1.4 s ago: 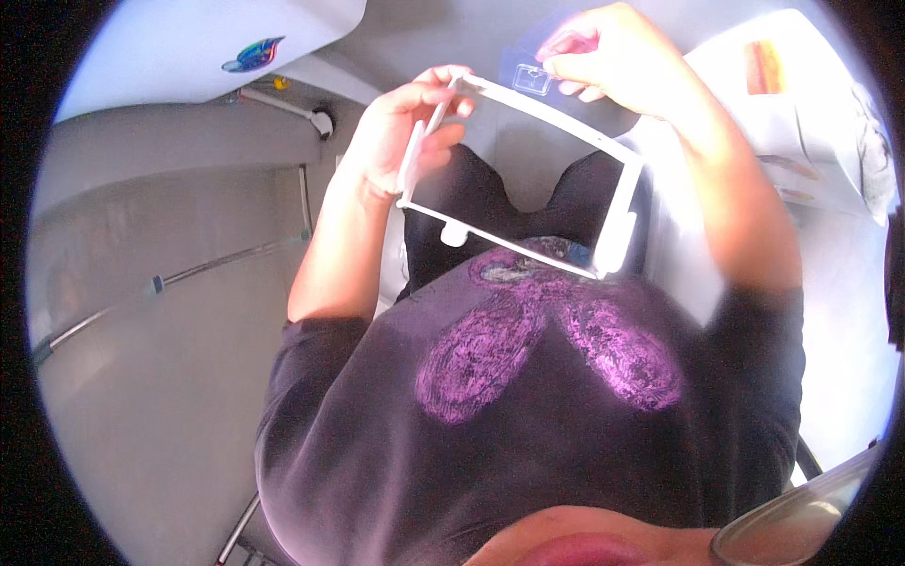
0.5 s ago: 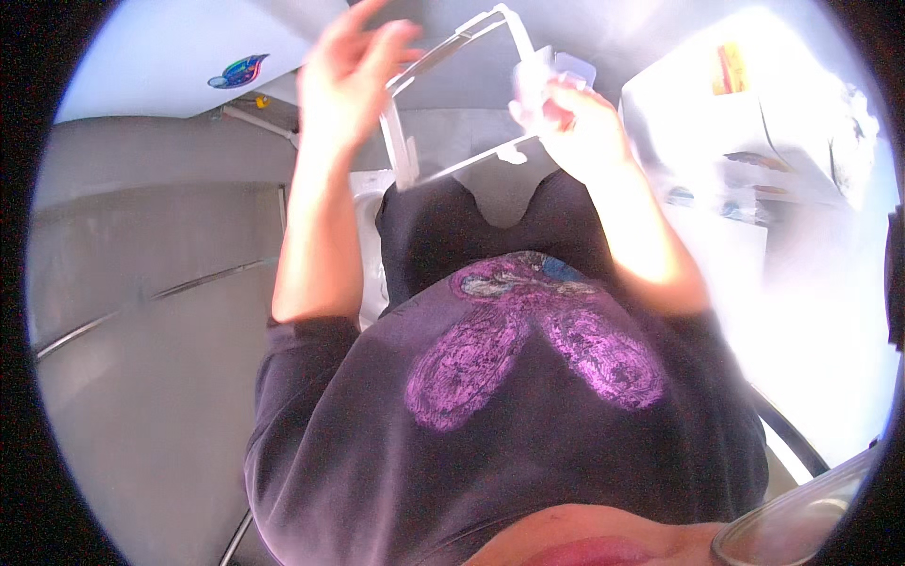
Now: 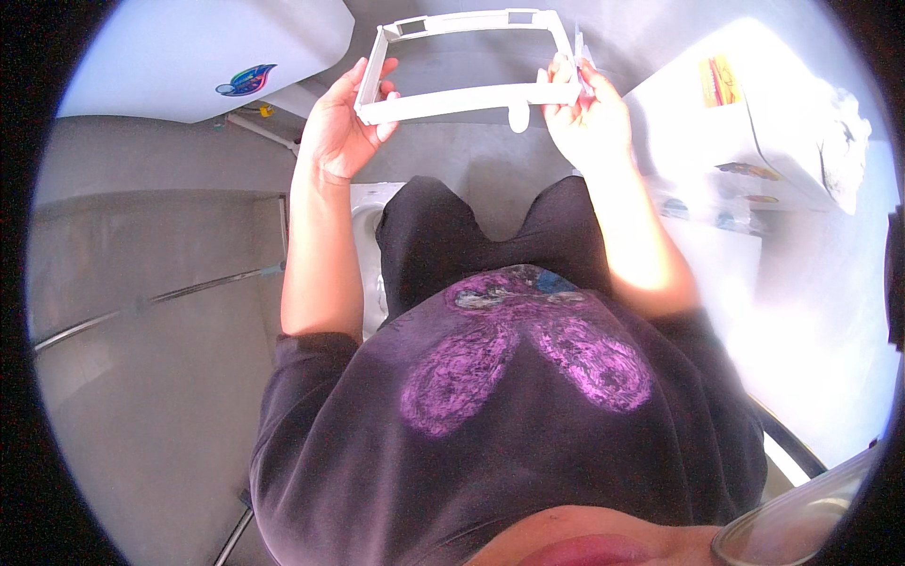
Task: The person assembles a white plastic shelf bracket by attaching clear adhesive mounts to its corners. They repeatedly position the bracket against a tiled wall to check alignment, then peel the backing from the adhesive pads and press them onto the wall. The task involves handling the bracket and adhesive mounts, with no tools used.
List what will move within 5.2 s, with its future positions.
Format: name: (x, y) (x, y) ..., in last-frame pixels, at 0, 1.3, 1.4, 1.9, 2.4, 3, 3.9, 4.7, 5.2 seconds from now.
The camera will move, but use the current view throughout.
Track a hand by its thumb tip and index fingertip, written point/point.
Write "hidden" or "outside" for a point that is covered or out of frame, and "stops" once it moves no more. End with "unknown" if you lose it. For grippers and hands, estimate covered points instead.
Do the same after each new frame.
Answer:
white rectangular plastic bracket: (470, 65) (534, 202) (538, 203) (521, 206) (506, 198) (531, 190) (523, 196) (511, 192) (493, 169)
clear square adhesive mount: (580, 59) (507, 98) (505, 123) (507, 135) (492, 160) (488, 171) (475, 198) (471, 174) (425, 170)
clear square adhesive mount: (585, 76) (541, 68) (544, 93) (577, 157) (543, 249) (537, 277) (537, 282) (530, 273) (645, 160)
left hand: (354, 63)/(393, 64) (469, 185)/(468, 100) (477, 185)/(458, 93) (504, 201)/(473, 106) (494, 210)/(456, 109) (501, 230)/(434, 118) (482, 257)/(417, 124) (494, 264)/(433, 102) (429, 217)/(370, 111)
right hand: (585, 67)/(570, 58) (533, 101)/(533, 96) (538, 130)/(534, 121) (561, 170)/(550, 144) (535, 214)/(529, 185) (531, 230)/(524, 206) (518, 245)/(515, 226) (516, 224)/(517, 201) (613, 166)/(609, 136)

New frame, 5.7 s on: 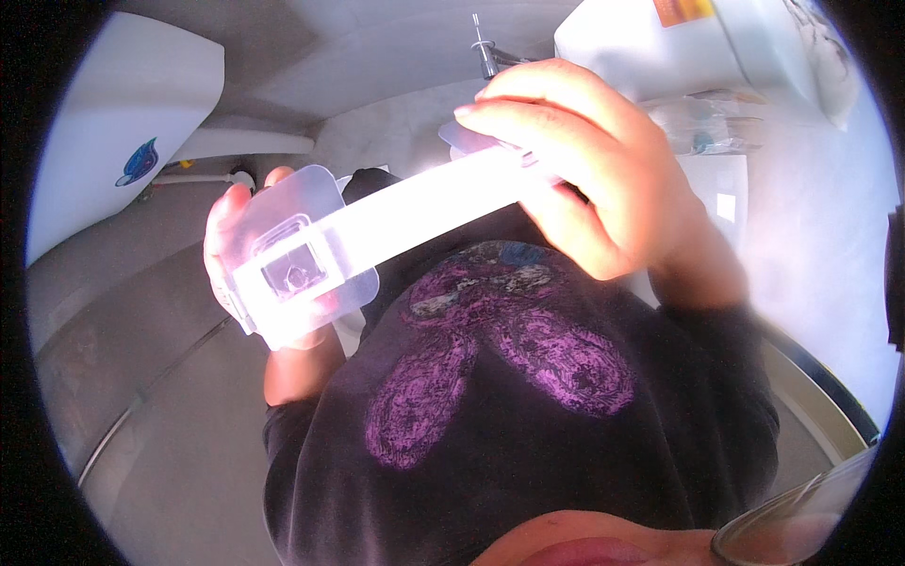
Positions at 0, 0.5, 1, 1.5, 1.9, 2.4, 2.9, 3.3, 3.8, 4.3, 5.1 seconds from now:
white rectangular plastic bracket: (403, 219) (400, 207) (383, 183) (437, 52) outside outside (446, 11) (467, 39) (487, 47) (489, 62) outside
clear square adhesive mount: (294, 258) (281, 244) (239, 205) (314, 17) outside outside outside (323, 5) (341, 21) (344, 33) outside
clear square adhesive mount: (484, 139) (480, 113) (460, 108) outside outside outside outside outside outside outside outside
left hand: (305, 292)/(225, 189) (282, 287)/(227, 177) (233, 248)/(203, 154) (310, 27)/(253, 7) outside outside outside outside (270, 8)/(328, 8) (296, 28)/(323, 13) outside
right hand: (530, 177)/(487, 122) (497, 179)/(468, 75) (508, 121)/(484, 87) outside outside outside outside outside outside outside outside

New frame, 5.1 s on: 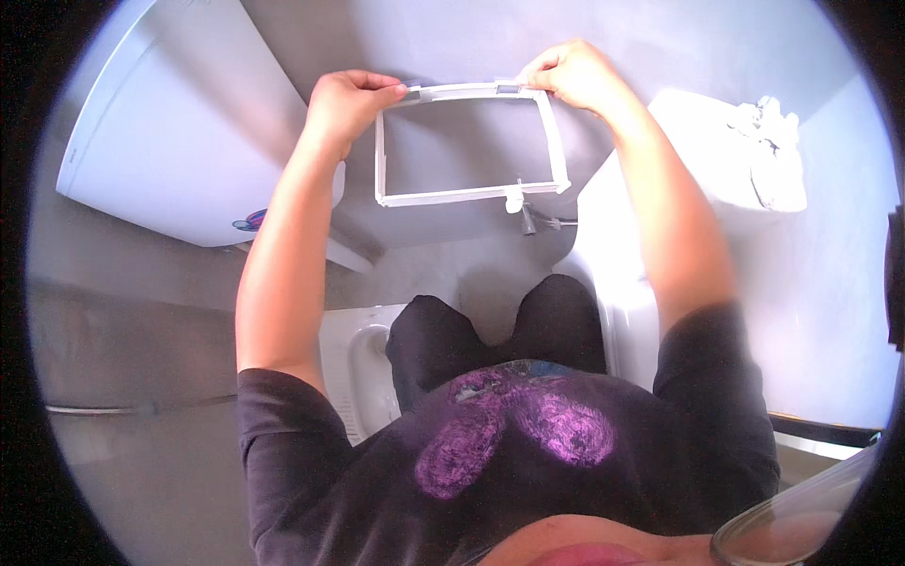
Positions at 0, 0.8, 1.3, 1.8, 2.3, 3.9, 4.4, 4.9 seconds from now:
white rectangular plastic bracket: (470, 141) (454, 116) (449, 117) (450, 116) (452, 118) (476, 142) (479, 137) (474, 132)
clear square adhesive mount: (409, 92) (396, 71) (393, 78) (394, 81) (396, 81) (422, 101) (427, 94) (424, 90)
clear square adhesive mount: (509, 86) (492, 62) (487, 66) (485, 65) (485, 73) (509, 90) (511, 85) (515, 84)
left hand: (403, 89)/(392, 90) (391, 67)/(375, 67) (377, 77)/(358, 79) (383, 81)/(365, 82) (383, 82)/(370, 83) (409, 101)/(378, 103) (413, 96)/(381, 93) (414, 91)/(377, 83)
right hand: (525, 79)/(525, 78) (511, 49)/(536, 39) (503, 55)/(523, 44) (499, 53)/(506, 51) (509, 84)/(502, 71) (544, 92)/(558, 93) (528, 87)/(543, 88) (530, 84)/(542, 86)

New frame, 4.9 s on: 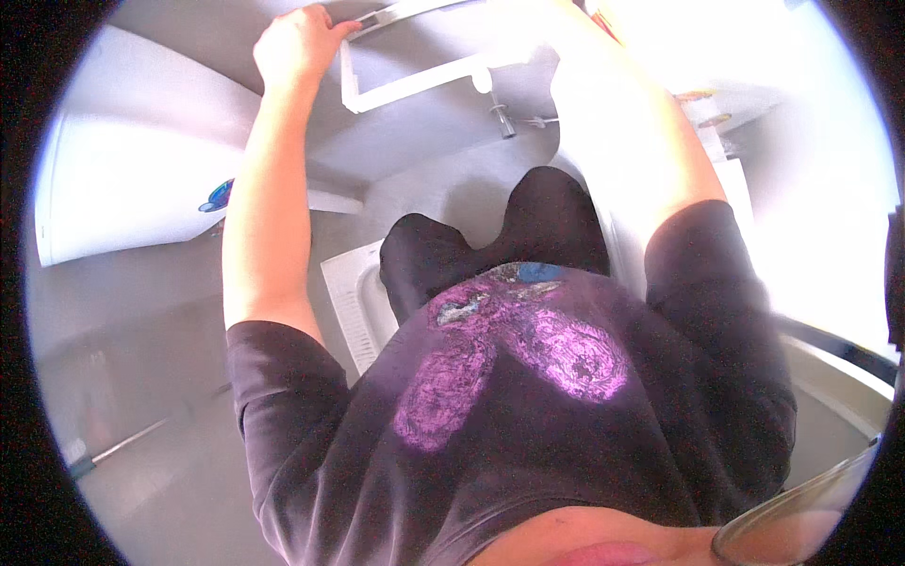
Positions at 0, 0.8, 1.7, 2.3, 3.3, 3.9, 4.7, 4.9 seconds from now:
white rectangular plastic bracket: (430, 45) (441, 41) (455, 39) (462, 31) (450, 75) (450, 76) (441, 81) (453, 75)
clear square adhesive mount: (368, 20) (376, 18) (391, 16) hidden (399, 51) (402, 46) (395, 55) (405, 47)
clear square adhesive mount: outside outside outside outside (474, 25) (470, 29) (466, 34) (481, 26)
left hand: (358, 24)/(319, 29) (243, 552)/(399, 460) outside/(166, 376) (400, 324)/(379, 317) (391, 52)/(353, 53) stops
right hand: outside outside outside outside (493, 21)/(509, 18) (497, 26)/(511, 27) (496, 24)/(504, 22) (501, 25)/(511, 26)

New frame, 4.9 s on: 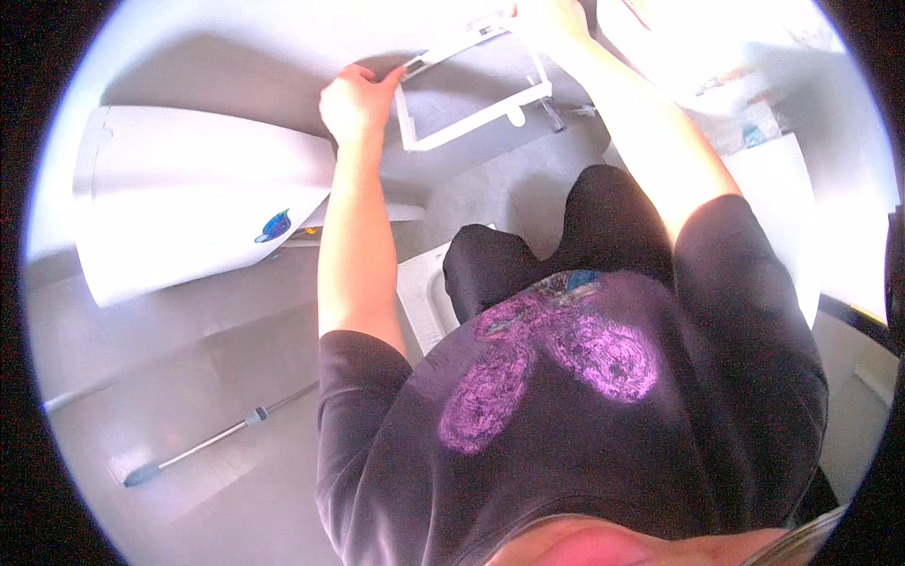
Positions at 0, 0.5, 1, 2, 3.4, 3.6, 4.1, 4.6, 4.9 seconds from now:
left hand: (403, 73)/(368, 80) (397, 67)/(362, 76) (397, 67)/(366, 77) (401, 76)/(374, 89) (500, 244)/(457, 221) (504, 250)/(463, 226) (500, 251)/(463, 230) (500, 250)/(463, 229) (493, 244)/(455, 224)
right hand: (506, 20)/(517, 19) (505, 17)/(526, 13) (508, 18)/(527, 11) (499, 17)/(515, 8) (496, 14)/(513, 3) (497, 13)/(514, 4) (505, 16)/(521, 9) (505, 17)/(521, 9) (491, 7)/outside

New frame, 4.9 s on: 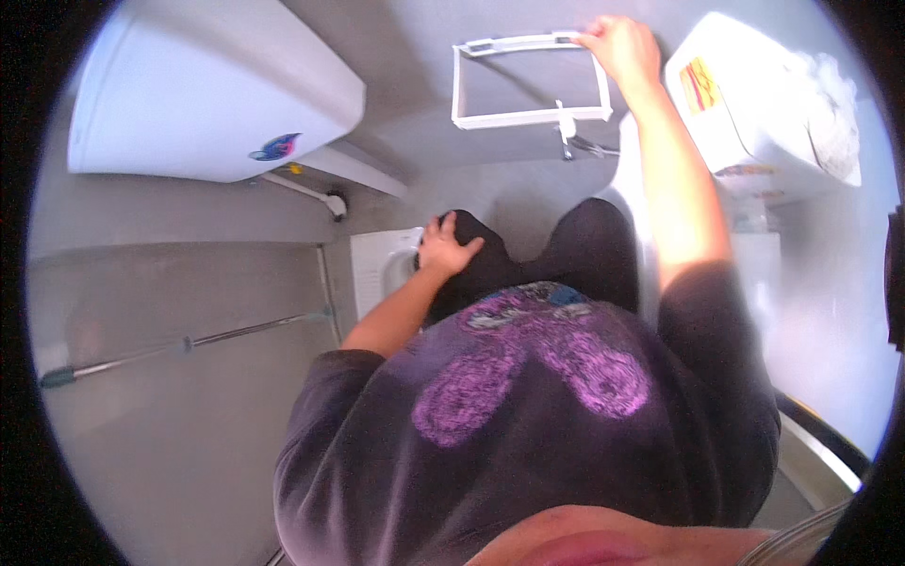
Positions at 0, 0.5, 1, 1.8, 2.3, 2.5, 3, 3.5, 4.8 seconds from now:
left hand: (481, 240)/(451, 210) (481, 244)/(452, 215) (483, 243)/(455, 213) (483, 241)/(456, 215) (483, 241)/(457, 213) (482, 242)/(456, 215) (477, 223)/(455, 201) (475, 39)/(472, 58) (476, 46)/(471, 56)
right hand: (584, 37)/(601, 35) (585, 42)/(600, 45) (585, 40)/(603, 42) (590, 40)/(605, 39) (591, 43)/(604, 44) (586, 42)/(599, 43) (591, 42)/(603, 44) (584, 43)/(595, 45) (589, 42)/(575, 47)

